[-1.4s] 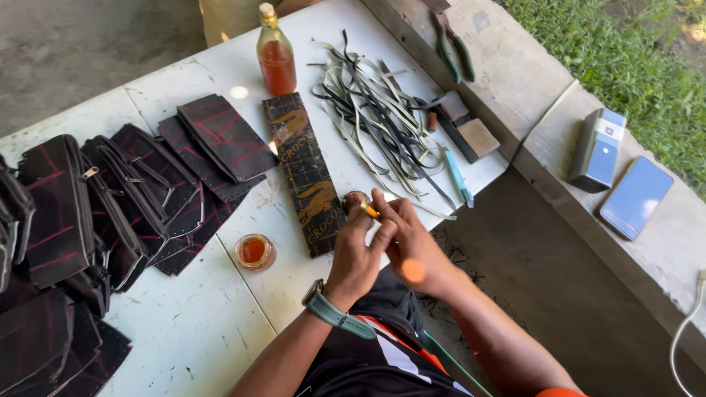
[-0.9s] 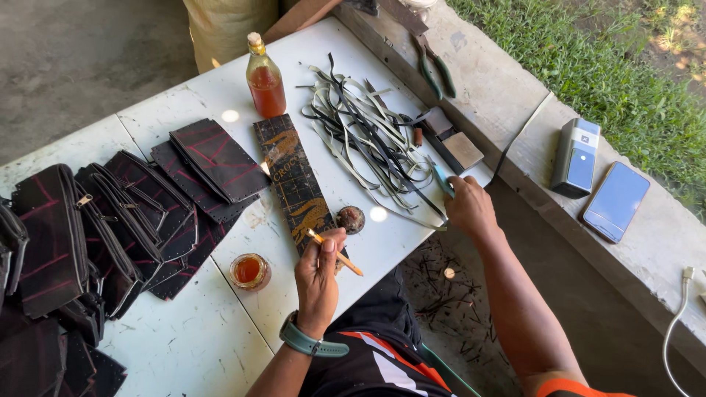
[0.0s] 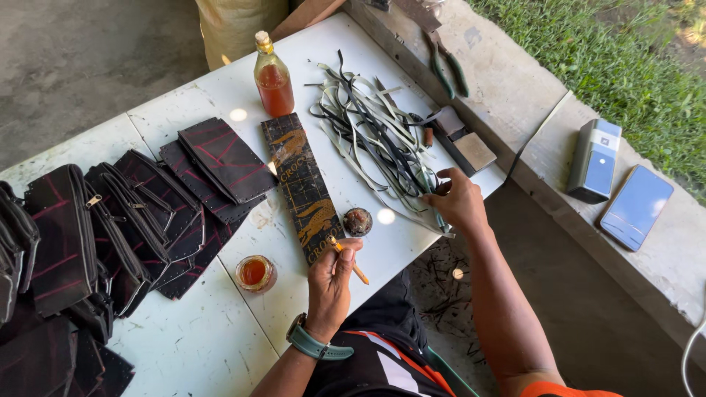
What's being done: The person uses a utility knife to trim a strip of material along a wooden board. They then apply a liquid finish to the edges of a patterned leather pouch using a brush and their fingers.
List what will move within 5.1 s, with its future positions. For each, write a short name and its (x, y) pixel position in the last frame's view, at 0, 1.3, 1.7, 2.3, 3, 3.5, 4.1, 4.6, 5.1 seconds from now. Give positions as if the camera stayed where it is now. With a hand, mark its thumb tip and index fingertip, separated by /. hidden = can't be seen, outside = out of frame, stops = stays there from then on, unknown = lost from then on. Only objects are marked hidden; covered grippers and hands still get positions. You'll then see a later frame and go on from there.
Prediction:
light blue utility knife: (431, 185) (480, 87) hidden hidden (479, 112) stops
orange pencil: (350, 260) hidden hidden hidden hidden (364, 198) (381, 199) (387, 198) (397, 186)
small glass jar of amber liquid: (256, 273) (256, 273) (256, 273) (256, 273) (256, 273) (249, 273) (321, 239) (370, 264) (375, 249)
round crusty brown lid: (357, 223) (357, 223) (357, 223) (357, 223) (357, 223) (354, 224) (369, 218) (376, 212) (373, 207)
left hand: (348, 251)/(360, 244) (370, 294)/(392, 288) (380, 287)/(390, 264) (385, 281)/(385, 245) (348, 286)/(323, 225) (276, 285)/(231, 251) (346, 255)/(318, 225) (388, 291)/(363, 246) (347, 260)/(317, 199)
right hand: (425, 198)/(443, 179) (459, 92)/(456, 111) unknown

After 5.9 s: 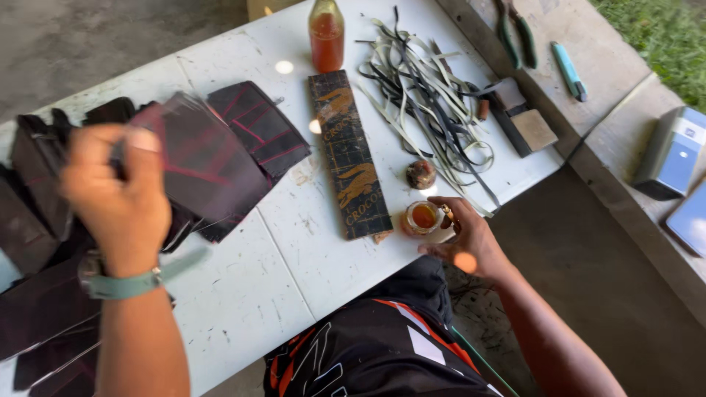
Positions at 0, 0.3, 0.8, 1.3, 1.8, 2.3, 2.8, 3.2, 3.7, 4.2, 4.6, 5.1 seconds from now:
orange pencil: hidden hidden (517, 184) (490, 185) (484, 184) (459, 180) (436, 179) (504, 183) (496, 199) (544, 160) (455, 212) (486, 221)
small glass jar of amber liquid: (421, 218) (419, 201) stops
black leather pouch with red lines: (201, 160) (287, 246) (305, 254) (308, 240) (304, 277) (299, 278) (296, 279) (319, 258) (330, 260) (351, 251) (364, 270) (366, 276)
left hand: (161, 145)/(154, 152) (258, 203)/(258, 207) (298, 234)/(288, 213) (299, 219)/(285, 204) (309, 350)/(303, 283) (286, 250)/(259, 225) (285, 255)/(281, 245) (308, 230)/(303, 215) (317, 228)/(310, 209) (344, 213)/(340, 194) (361, 234)/(365, 210) (368, 242)/(372, 217)
right hand: (427, 251)/(437, 202) (417, 227)/(439, 185) (515, 177)/(496, 179) (470, 186)/(478, 177) (463, 188)/(468, 179) (442, 189)/(450, 182) (427, 184)/(432, 175) (484, 185)/(494, 175) (486, 201)/(492, 192) (530, 167)/(537, 159) (457, 224)/(464, 203) (472, 236)/(485, 228)

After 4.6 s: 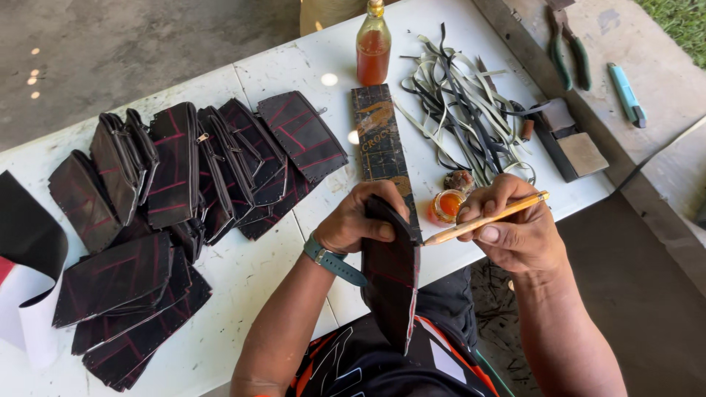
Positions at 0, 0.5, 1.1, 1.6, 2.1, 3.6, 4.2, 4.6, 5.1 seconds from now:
orange pencil: (485, 219) (517, 231) (510, 192) (503, 190) (532, 218) (534, 220) (463, 266) (502, 245) (467, 221)
black leather pouch with red lines: (390, 271) (392, 277) (349, 242) (351, 248) (390, 264) (379, 224) (376, 208) (367, 263) (365, 262)
left hand: (390, 236)/(395, 213) (396, 244)/(401, 220) (357, 239)/(356, 217) (354, 243)/(352, 226) (390, 229)/(391, 205) (388, 221)/(382, 204) (376, 203)/(366, 191) (358, 227)/(360, 205) (362, 249)/(366, 227)
right hand: (487, 232)/(495, 211) (502, 245)/(517, 237) (488, 201)/(496, 191) (478, 199)/(484, 192) (526, 233)/(541, 216) (503, 222)/(525, 219) (450, 256)/(460, 258) (482, 255)/(503, 244) (461, 238)/(472, 224)

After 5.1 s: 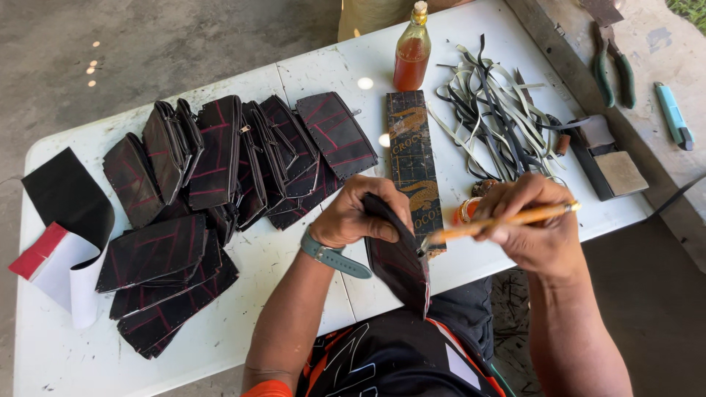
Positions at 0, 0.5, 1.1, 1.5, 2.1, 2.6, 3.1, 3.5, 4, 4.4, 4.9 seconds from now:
orange pencil: (502, 222) (549, 228) (501, 193) (557, 217) (599, 199) (545, 205) (547, 218) (537, 229) (554, 249) (507, 222) (554, 219)
black leather pouch with red lines: (396, 255) (396, 232) (307, 239) (334, 190) (381, 163) (403, 177) (397, 163) (385, 155) (372, 155) (391, 171) (386, 168)
left hand: (394, 242)/(399, 221) (395, 240)/(400, 226) (330, 260)/(327, 240) (363, 243)/(360, 212) (395, 193)/(396, 183) (411, 210)/(414, 201) (414, 208)/(421, 191) (416, 216)/(416, 185) (408, 215)/(405, 184) (403, 213)/(409, 203) (402, 212)/(407, 197)
right hand: (495, 238)/(507, 226) (527, 237)/(543, 231) (488, 203)/(496, 193) (537, 219)/(547, 211) (589, 204)/(592, 195) (531, 218)/(544, 206) (530, 231)/(544, 219) (531, 239)/(536, 228) (543, 253)/(546, 247) (499, 234)/(512, 220) (530, 229)/(548, 222)

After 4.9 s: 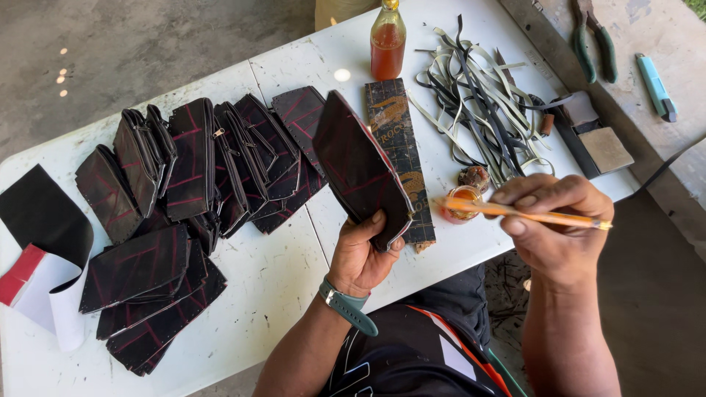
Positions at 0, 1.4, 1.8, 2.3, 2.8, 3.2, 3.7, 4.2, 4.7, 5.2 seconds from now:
orange pencil: (526, 214) (491, 226) (477, 231) (466, 233) (638, 157) (565, 176) stops
black leather pouch with red lines: (361, 169) (373, 178) (356, 178) (358, 175) (320, 181) (316, 200) (331, 227) (359, 226) (381, 216) (404, 260)
left hand: (380, 213)/(384, 197) (383, 233)/(388, 199) (362, 202)/(370, 195) (369, 203)/(375, 189) (328, 227)/(330, 198) (335, 237)/(324, 203) (328, 236)/(325, 213) (357, 225)/(359, 207) (376, 221)/(376, 209) (401, 266)/(416, 245)
right hand: (506, 224)/(523, 216) (497, 219)/(501, 213) (478, 242)/(492, 231) (459, 243)/(473, 235) (633, 164)/(635, 156) (565, 185)/(572, 182) (453, 230)/(461, 200) (447, 233)/(453, 203) (473, 247)/(473, 219) (456, 272)/(421, 223)

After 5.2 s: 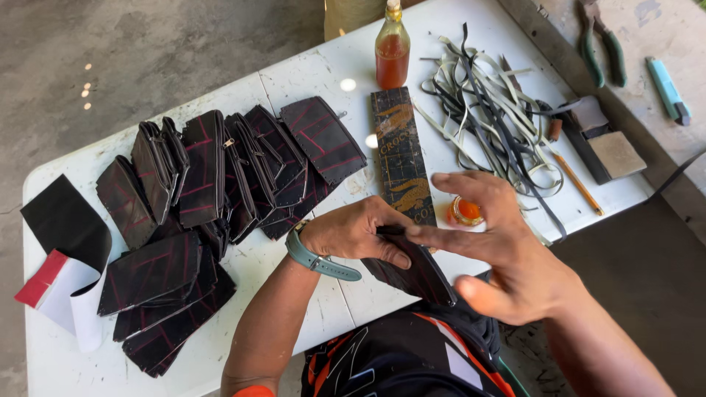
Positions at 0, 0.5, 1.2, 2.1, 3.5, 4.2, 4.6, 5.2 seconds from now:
black leather pouch with red lines: (409, 265) (408, 265) (373, 235) (401, 232) (400, 223) (343, 233) (383, 243) (398, 253)
left hand: (406, 271)/(421, 249) (403, 269)/(400, 248) (363, 245)/(364, 224) (391, 235)/(397, 218) (385, 232)/(396, 208) (351, 241)/(339, 212) (381, 234)/(393, 205) (399, 245)/(413, 211)
right hand: (458, 277)/(424, 228) (465, 305)/(430, 260) (462, 231)/(472, 207) (467, 275)/(458, 205) (433, 306)/(414, 265) (469, 239)/(472, 212) (491, 258)/(485, 226) (478, 260)/(454, 205)

